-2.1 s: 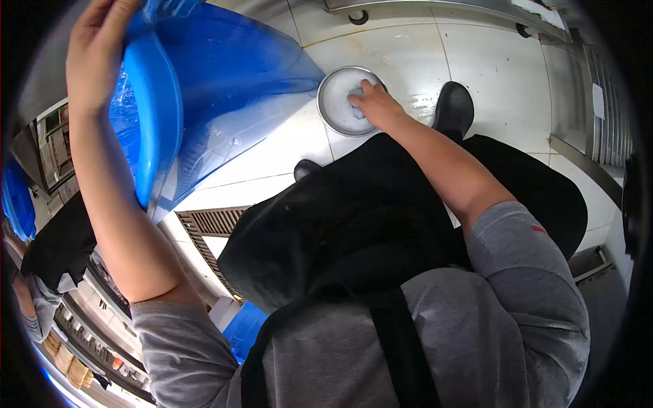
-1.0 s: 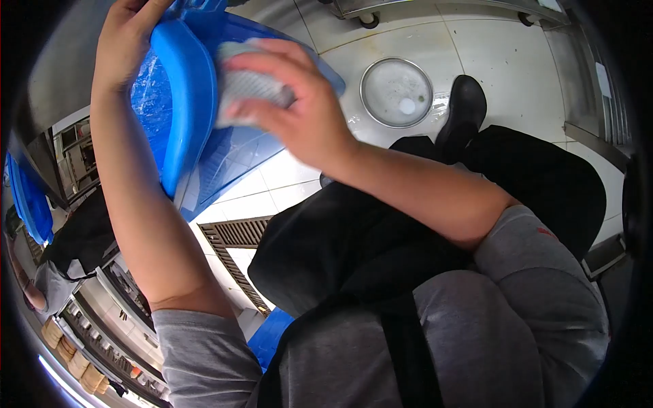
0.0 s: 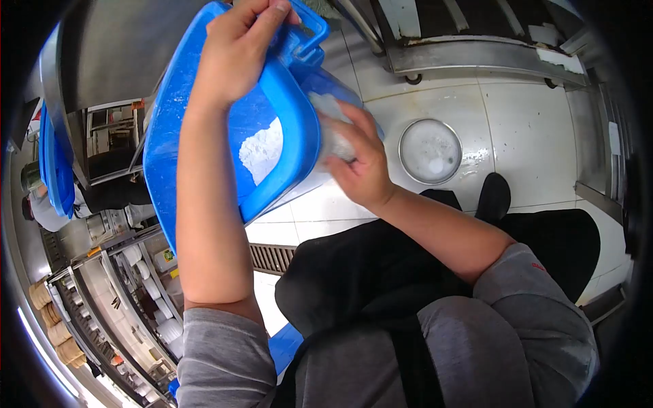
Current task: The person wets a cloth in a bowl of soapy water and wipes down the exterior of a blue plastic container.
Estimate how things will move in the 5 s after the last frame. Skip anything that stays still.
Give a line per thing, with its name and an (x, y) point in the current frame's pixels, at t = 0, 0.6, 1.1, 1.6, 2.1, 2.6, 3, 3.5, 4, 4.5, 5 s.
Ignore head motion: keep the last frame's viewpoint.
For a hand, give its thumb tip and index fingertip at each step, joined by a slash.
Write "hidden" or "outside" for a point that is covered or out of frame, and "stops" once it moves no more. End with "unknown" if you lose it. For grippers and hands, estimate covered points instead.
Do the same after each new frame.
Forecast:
blue plastic container: (255, 128) (185, 199) (212, 209) (193, 228) (196, 195) (206, 209) (199, 208) (194, 199) (193, 195) (201, 201) (203, 204)
soapy grey cleaning cloth: (331, 128) (398, 132) (397, 178) (434, 158) (431, 121) (282, 83) (283, 104) (293, 132) (266, 61) (240, 55) (250, 79)
left hand: (287, 2)/(290, 21) (164, 99)/(153, 73) (166, 229)/(169, 217) (210, 210)/(212, 184) (305, 198)/(286, 123) (292, 228)/(275, 153) (292, 229)/(273, 148) (290, 220)/(280, 144) (294, 216)/(279, 137) (293, 223)/(273, 134) (291, 226)/(271, 131)
right hand: (325, 157)/(323, 116) (395, 119)/(392, 104) (387, 167)/(387, 123) (425, 145)/(420, 111) (431, 119)/(416, 84) (311, 99)/(287, 91) (308, 112)/(285, 107) (299, 128)/(293, 124) (276, 64)/(259, 50) (255, 49)/(233, 51) (267, 76)/(246, 75)

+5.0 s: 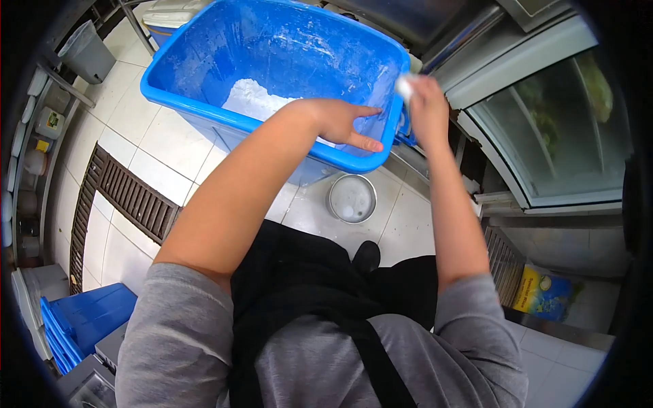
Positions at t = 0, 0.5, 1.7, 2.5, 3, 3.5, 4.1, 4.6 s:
blue plastic container: (278, 84) (275, 91) (308, 66) (336, 84) (332, 82) (324, 81) (331, 90) (346, 114)
soapy grey cleaning cloth: (405, 88) (400, 108) (406, 52) (413, 92) (416, 122) (420, 109) (412, 131) (434, 136)
left hand: (379, 152)/(377, 107) (367, 145)/(378, 104) (402, 49)/(395, 69) (405, 54)/(404, 75) (415, 76)/(401, 68) (412, 83)/(399, 61) stops
right hand: (414, 97)/(405, 85) (409, 116)/(400, 100) (415, 54)/(409, 47) (417, 103)/(412, 98) (425, 123)/(421, 116) (428, 115)/(424, 107) (415, 141)/(414, 134) (429, 134)/(440, 130)

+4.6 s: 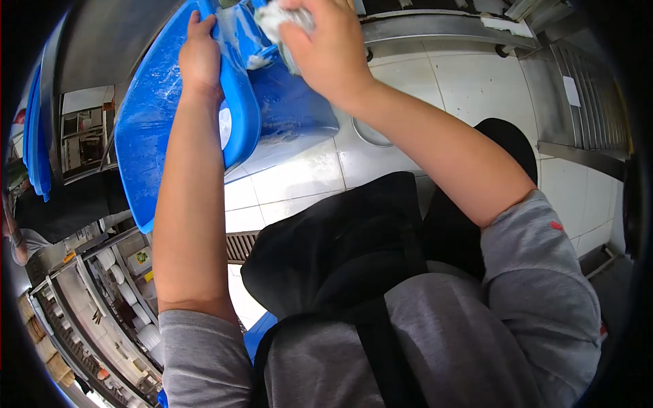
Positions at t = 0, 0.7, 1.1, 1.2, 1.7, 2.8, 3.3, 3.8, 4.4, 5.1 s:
blue plastic container: (219, 112) (222, 113) (257, 96) (255, 103) (254, 87) (225, 102) (223, 102) (236, 105) (234, 110) (214, 111)
soapy grey cleaning cloth: (281, 29) (269, 70) (252, 137) (269, 143) (392, 190) (263, 108) (265, 99) (290, 111) (289, 113) (295, 112)
left hand: (211, 14)/(203, 11) (206, 20)/(203, 11) (179, 36)/(178, 27) (174, 34)/(172, 30) (180, 27)/(181, 23) (198, 18)/(197, 19) (191, 20)/(197, 20) (193, 25)/(200, 18) (205, 16)/(216, 21) (206, 17)/(215, 20)
right hand: (276, 36)/(273, 17) (270, 76)/(270, 75) (201, 161)/(188, 121) (247, 233)/(206, 174) (327, 304)/(279, 243) (271, 109)/(266, 89) (281, 113)/(263, 89) (291, 112)/(273, 95) (287, 125)/(280, 107) (298, 107)/(285, 94)

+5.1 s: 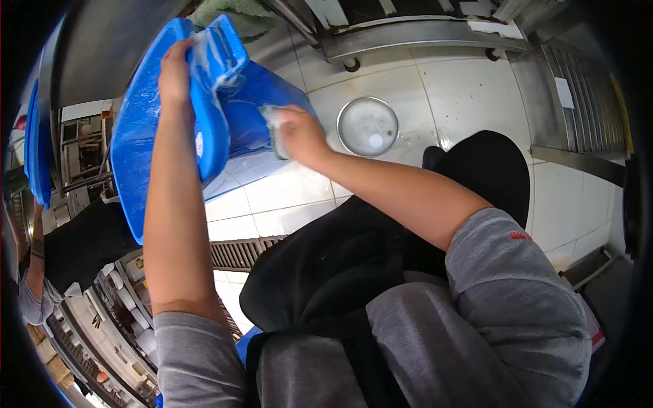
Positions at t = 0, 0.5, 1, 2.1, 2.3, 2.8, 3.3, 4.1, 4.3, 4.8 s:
blue plastic container: (199, 128) (181, 133) (174, 140) (166, 135) (179, 138) (165, 143) (176, 156) (176, 165) (168, 174) (172, 177)
soapy grey cleaning cloth: (273, 128) (247, 90) (233, 80) (210, 90) (197, 49) (208, 94) (275, 66) (211, 72) (205, 78) (220, 100)
left hand: (187, 38)/(197, 39) (187, 35)/(193, 36) (184, 36)/(183, 37) (172, 56)/(191, 50) (174, 61)/(190, 56) (174, 68)/(195, 54) (191, 73)/(206, 58) (171, 74)/(203, 55) (166, 77)/(206, 69) (165, 78)/(215, 66)
right hand: (277, 122)/(263, 110) (236, 82)/(244, 76) (243, 90)/(232, 78) (218, 79)/(204, 74) (203, 62)/(202, 57) (211, 109)/(214, 102) (277, 56)/(250, 51) (214, 67)/(203, 62) (210, 75)/(201, 71) (221, 92)/(201, 91)

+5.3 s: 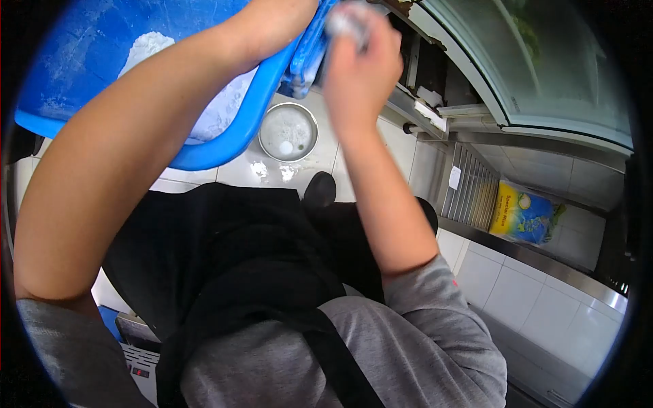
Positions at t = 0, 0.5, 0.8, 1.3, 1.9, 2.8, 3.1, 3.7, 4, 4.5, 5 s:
blue plastic container: (148, 66) (152, 70) (158, 64) (159, 64) (161, 64) (175, 59) (173, 51) (167, 52) (165, 54) (166, 48) (174, 47)
soapy grey cleaning cloth: (345, 26) (321, 85) (326, 85) (333, 85) (328, 78) (324, 91) (359, 45) (365, 23) (362, 28) (333, 51) (342, 58)
left hand: outside outside/(335, 3) outside/(334, 7) outside/(331, 6) outside/(331, 5) outside/(336, 8) outside outside outside outside outside
right hand: (344, 28)/(343, 12) (317, 80)/(327, 53) (333, 64)/(337, 43) (334, 76)/(336, 52) (324, 70)/(330, 53) (317, 73)/(325, 54) (352, 35)/(360, 18) (364, 7)/(367, 9) (359, 5)/(363, 8) (327, 53)/(339, 37) (340, 29)/(347, 23)

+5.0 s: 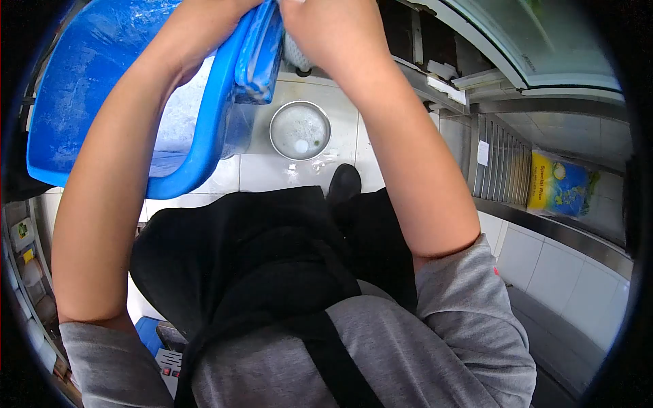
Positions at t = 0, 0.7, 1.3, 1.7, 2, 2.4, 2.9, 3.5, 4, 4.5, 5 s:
blue plastic container: (138, 92) (144, 85) (141, 95) (162, 69) (181, 60) (194, 62) (191, 56) (191, 60) (177, 58) (160, 60) (145, 84)
soapy grey cleaning cloth: (296, 51) (284, 41) (296, 27) (302, 58) (298, 64) (309, 38) (310, 18) outside (332, 101) (298, 10) (259, 73)
left hand: outside outside outside outside outside outside outside outside (300, 18)/outside outside outside
right hand: (283, 23)/(290, 14) (280, 50)/(282, 36) (290, 22)/(283, 18) (293, 51)/(294, 35) (289, 63)/(287, 45) (298, 48)/(301, 30) (309, 10)/outside (296, 3)/outside (318, 105)/(317, 89) (298, 30)/(292, 18) (275, 71)/(257, 52)

